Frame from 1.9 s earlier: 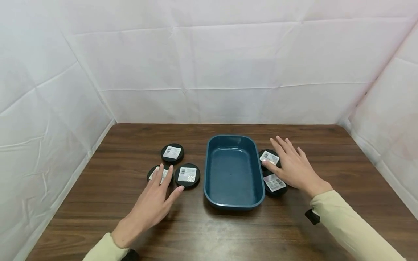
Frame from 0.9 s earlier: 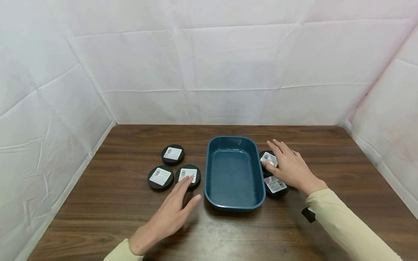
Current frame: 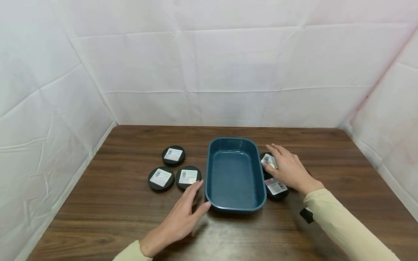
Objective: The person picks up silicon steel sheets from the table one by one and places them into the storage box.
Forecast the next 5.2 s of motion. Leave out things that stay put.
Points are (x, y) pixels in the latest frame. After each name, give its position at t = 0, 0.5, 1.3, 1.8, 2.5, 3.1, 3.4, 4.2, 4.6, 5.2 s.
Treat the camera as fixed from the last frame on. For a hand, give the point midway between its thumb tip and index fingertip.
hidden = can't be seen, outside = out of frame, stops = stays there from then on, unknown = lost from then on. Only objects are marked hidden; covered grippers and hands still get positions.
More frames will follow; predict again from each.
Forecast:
right hand: (265, 154) (264, 153) (263, 157) (261, 159) stops

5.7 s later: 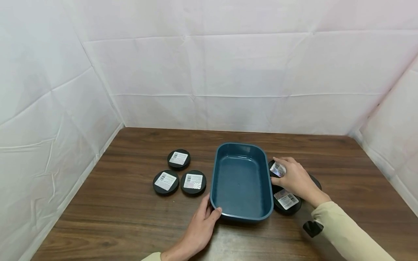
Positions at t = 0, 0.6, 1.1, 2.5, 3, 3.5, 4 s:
black round disc with white label: (278, 170) (280, 168) (281, 165) (268, 157) (265, 154) (258, 155) (254, 154)
right hand: (270, 166) (274, 165) (274, 160) (262, 153) (259, 152) (254, 152) (249, 153)

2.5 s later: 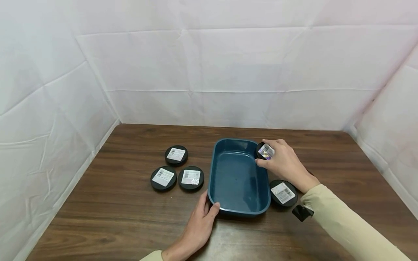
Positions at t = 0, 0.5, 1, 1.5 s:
black round disc with white label: (266, 152) (262, 150) (256, 150) (251, 150)
right hand: (260, 149) (257, 148) (252, 148) (247, 149)

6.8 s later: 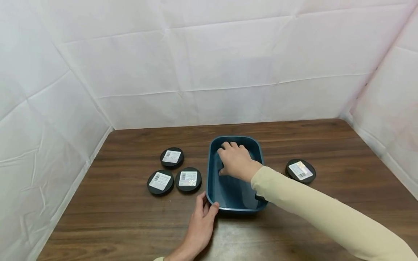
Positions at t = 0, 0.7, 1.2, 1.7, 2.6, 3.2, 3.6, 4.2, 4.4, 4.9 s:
right hand: (220, 161) (221, 163) (224, 157) (229, 157) (242, 168) (252, 172) (259, 177) (268, 184) (268, 187) (267, 194)

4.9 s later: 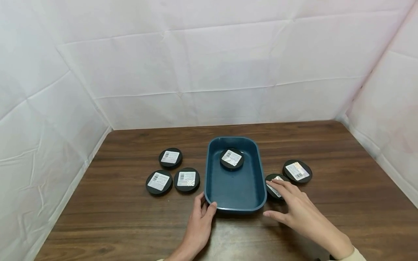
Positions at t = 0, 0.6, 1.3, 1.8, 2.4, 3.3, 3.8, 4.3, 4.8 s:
right hand: (264, 194) (268, 195) (268, 191) (268, 189) (269, 186) stops

